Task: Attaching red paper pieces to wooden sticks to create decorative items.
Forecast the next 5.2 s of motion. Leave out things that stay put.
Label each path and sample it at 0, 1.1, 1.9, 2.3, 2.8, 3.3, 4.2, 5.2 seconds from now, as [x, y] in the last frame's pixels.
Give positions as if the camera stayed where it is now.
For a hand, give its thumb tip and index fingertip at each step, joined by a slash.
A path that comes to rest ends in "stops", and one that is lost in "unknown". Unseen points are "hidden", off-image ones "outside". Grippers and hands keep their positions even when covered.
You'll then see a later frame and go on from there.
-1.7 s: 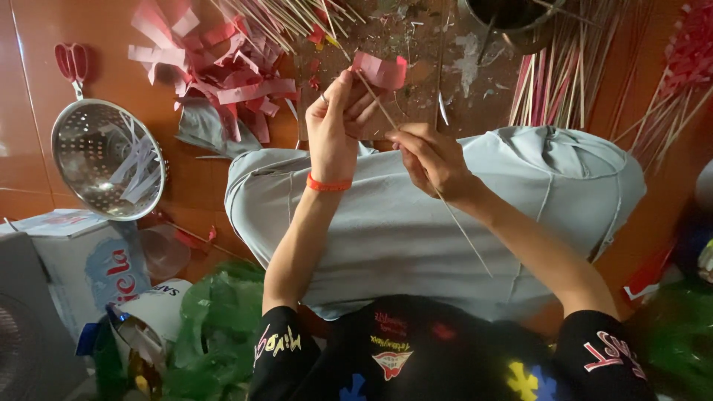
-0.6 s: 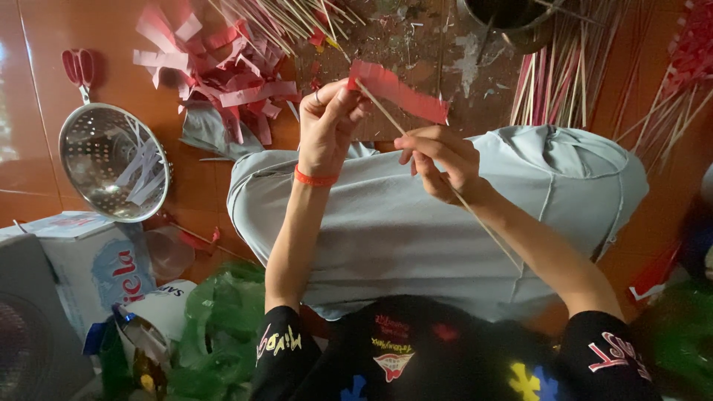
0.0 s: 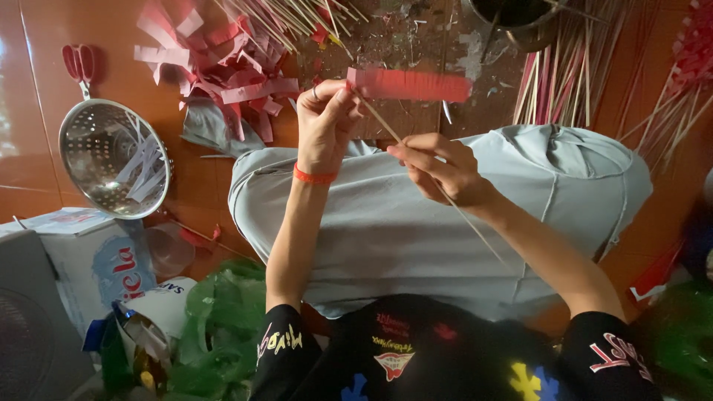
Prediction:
wooden stick: [430, 177] [405, 164] [419, 166] [423, 170] [431, 177] [430, 177] [427, 176] [435, 182]
fringed red paper strip: [408, 85] [401, 88] [411, 102] [409, 95] [422, 114] [398, 99] [395, 67] [419, 98]
left hand: [344, 91]/[353, 89] [356, 90]/[362, 86] [368, 95]/[372, 91] [366, 95]/[372, 95] [368, 95]/[372, 95] [371, 96]/[374, 94] [371, 101]/[374, 97] [375, 115]/[376, 107]
right hand: [406, 160]/[393, 149] [404, 140]/[389, 117] [399, 139]/[392, 127] [401, 139]/[390, 128] [400, 141]/[386, 132] [402, 139]/[388, 126] [383, 120]/[375, 98] [390, 125]/[389, 108]

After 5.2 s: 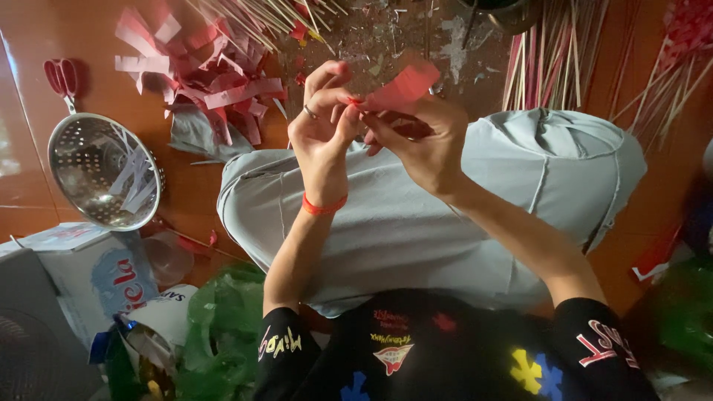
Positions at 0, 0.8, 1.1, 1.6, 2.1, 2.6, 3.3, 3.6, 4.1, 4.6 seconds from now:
wooden stick: [421, 175] [421, 172] [423, 168] [450, 151] [449, 150] [438, 142] [434, 149] [421, 144] [402, 120] [386, 111]
fringed red paper strip: [399, 89] [399, 84] [398, 79] [452, 46] [459, 35] [467, 51] [475, 75] [486, 79] [465, 70] [460, 68]
left hand: [355, 110]/[355, 101] [365, 111]/[363, 105] [350, 99]/[363, 85] [436, 168]/[447, 145] [451, 171]/[448, 156] [443, 164]/[439, 157] [444, 169]/[431, 163] [429, 158]/[419, 154] [407, 138]/[395, 137] [380, 127]/[397, 116]
right hand: [371, 119]/[369, 101] [375, 119]/[374, 104] [380, 110]/[381, 95] [423, 75]/[423, 71] [424, 74]/[428, 62] [433, 78]/[434, 65] [447, 89]/[442, 75] [441, 88]/[440, 81] [454, 78]/[443, 74] [454, 85]/[435, 79]

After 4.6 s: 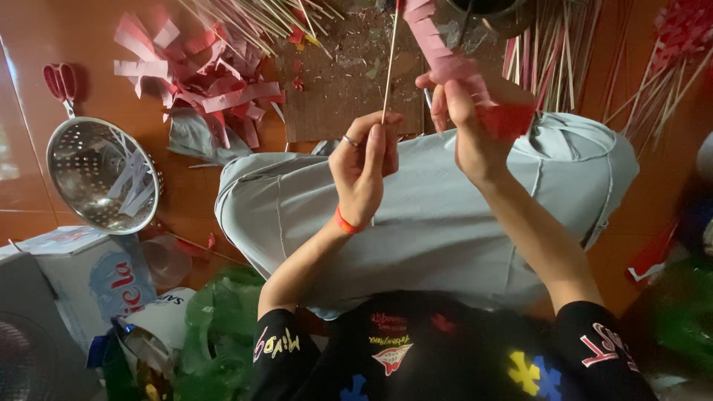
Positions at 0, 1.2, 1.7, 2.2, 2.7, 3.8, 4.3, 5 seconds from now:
wooden stick: [384, 111] [386, 102] [389, 104] [390, 107] [385, 103] [388, 104] [389, 95] [369, 88]
fringed red paper strip: [457, 69] [467, 67] [460, 78] [466, 66] [462, 61] [431, 82] [430, 78] [394, 68]
left hand: [378, 128]/[395, 117] [378, 128]/[387, 120] [379, 125]/[388, 115] [382, 126]/[388, 114] [381, 126]/[380, 113] [385, 130]/[387, 114] [381, 128]/[390, 116] [369, 121]/[372, 109]
right hand: [451, 85]/[433, 80] [467, 86]/[448, 89] [452, 91]/[438, 89] [460, 84]/[441, 81] [466, 82]/[451, 66] [432, 110]/[418, 99] [444, 106]/[434, 98] [409, 115]/[399, 110]

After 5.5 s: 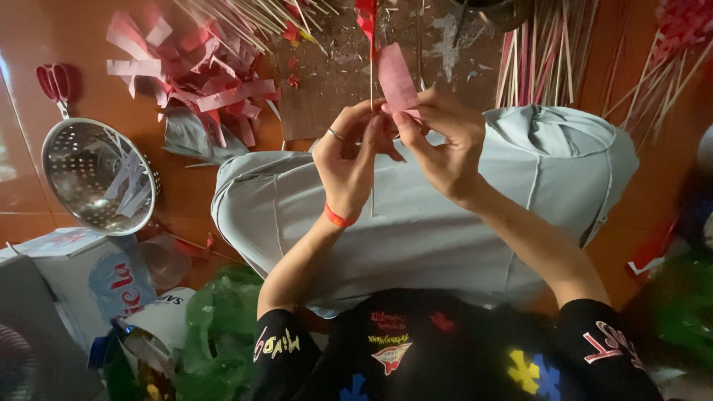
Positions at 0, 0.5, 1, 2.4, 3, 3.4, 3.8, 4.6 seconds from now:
wooden stick: [372, 89] [383, 84] [384, 79] [398, 78] [429, 75] [430, 72] [426, 76] [415, 77]
fringed red paper strip: [391, 67] [403, 61] [404, 57] [403, 59] [449, 38] [456, 40] [449, 37] [442, 37]
left hand: [378, 119]/[383, 102] [380, 120]/[389, 109] [378, 121]/[390, 106] [385, 126]/[384, 120] [392, 124]/[409, 134] [391, 123]/[395, 122] [395, 125]/[393, 127] [404, 131]/[398, 107]
right hand: [399, 115]/[391, 107] [399, 114]/[391, 106] [401, 110]/[391, 103] [396, 115]/[390, 105] [433, 83]/[429, 74] [430, 81]/[423, 73] [426, 87]/[418, 83] [413, 99]/[408, 91]

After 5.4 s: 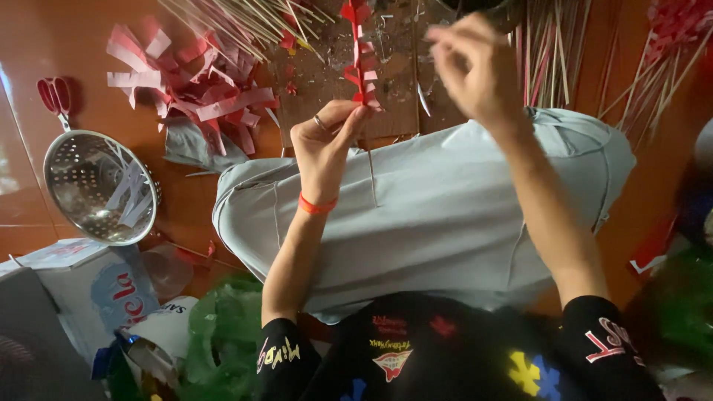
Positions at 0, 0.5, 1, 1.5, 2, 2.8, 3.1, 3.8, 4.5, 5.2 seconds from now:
wooden stick: [362, 96] [340, 87] [342, 81] [337, 74] [334, 71] [340, 88] [332, 86] [316, 86] [308, 83] [331, 79]
fringed red paper strip: [359, 53] [327, 43] [328, 27] [318, 11] [311, 11] [307, 29] [290, 26] [264, 35] [255, 40] [279, 35]
left hand: [360, 111]/[369, 110] [335, 89]/[342, 81] [340, 89]/[345, 82] [335, 91]/[342, 84] [331, 84]/[339, 83] [325, 84]/[338, 76] [315, 83]/[325, 70] [304, 81]/[314, 68] [302, 83]/[312, 71] [335, 88]/[346, 75]
right hand: [439, 50]/[434, 41] [446, 51]/[439, 33] outside outside outside [355, 115]/[343, 81] [358, 114]/[353, 66] [349, 126]/[357, 56] [352, 136]/[354, 57] [363, 128]/[370, 54]

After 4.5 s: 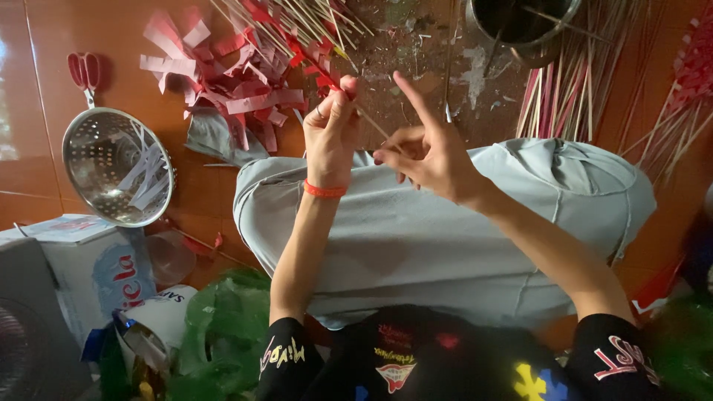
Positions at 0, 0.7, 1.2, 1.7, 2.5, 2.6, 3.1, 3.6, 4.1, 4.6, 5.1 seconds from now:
wooden stick: [348, 98] [370, 97] [372, 96] [371, 98] [371, 103] [372, 104] [389, 100] hidden hidden hidden hidden
fringed red paper strip: [301, 50] [326, 49] [324, 52] [328, 53] [340, 54] [341, 55] [357, 50] hidden hidden hidden hidden
wooden stick: hidden hidden hidden hidden hidden hidden hidden hidden [589, 105] [583, 99] [575, 90]
left hand: [339, 97]/[351, 87] [372, 105]/[384, 95] [367, 103]/[369, 94] [373, 107]/[373, 97] [372, 112]/[388, 105] [372, 113]/[388, 105] [378, 117]/[415, 106] [408, 118]/[430, 127] [429, 118]/[442, 127] [422, 117]/[435, 122] [409, 132]/[423, 130]
right hand: [386, 155]/[398, 79] [396, 148]/[413, 79] [404, 139]/[408, 101] [405, 144]/[407, 101] [402, 160]/[396, 97] [400, 157]/[396, 97] [410, 140]/[408, 84] outside [574, 133]/[580, 114] outside [604, 111]/[593, 102]

